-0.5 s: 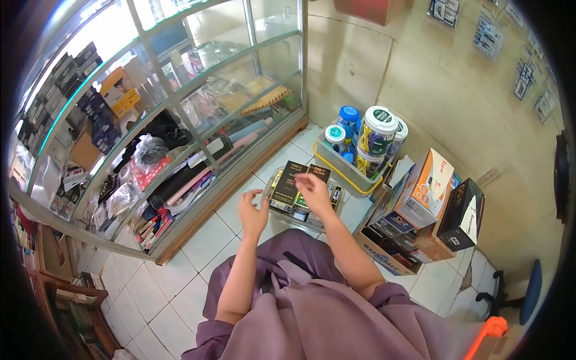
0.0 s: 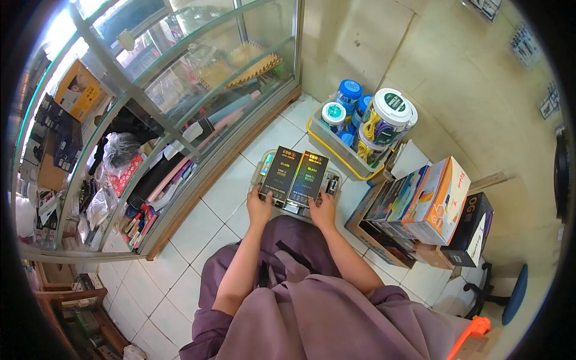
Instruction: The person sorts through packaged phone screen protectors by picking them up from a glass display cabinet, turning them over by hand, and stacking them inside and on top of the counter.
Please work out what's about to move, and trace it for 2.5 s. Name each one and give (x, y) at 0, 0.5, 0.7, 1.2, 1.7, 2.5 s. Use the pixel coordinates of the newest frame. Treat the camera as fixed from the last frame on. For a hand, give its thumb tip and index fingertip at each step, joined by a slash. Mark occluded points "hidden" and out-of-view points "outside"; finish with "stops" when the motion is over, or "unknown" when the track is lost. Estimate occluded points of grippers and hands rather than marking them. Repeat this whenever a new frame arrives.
black screen protector packs: (281, 174) (280, 174) (280, 175) (274, 173) (268, 177) (205, 251)
black screen protector box: (308, 179) (307, 178) (307, 179) (292, 176) (279, 175) (192, 246)
left hand: (270, 194)/(259, 185) (269, 195)/(258, 185) (270, 195)/(259, 186) (267, 193)/(260, 188) (270, 189)/(258, 195) (179, 246)/(199, 244)
right hand: (310, 200)/(322, 190) (310, 193)/(322, 183) (310, 190)/(322, 183) (298, 185)/(299, 185) (286, 186)/(296, 175) (220, 244)/(202, 231)

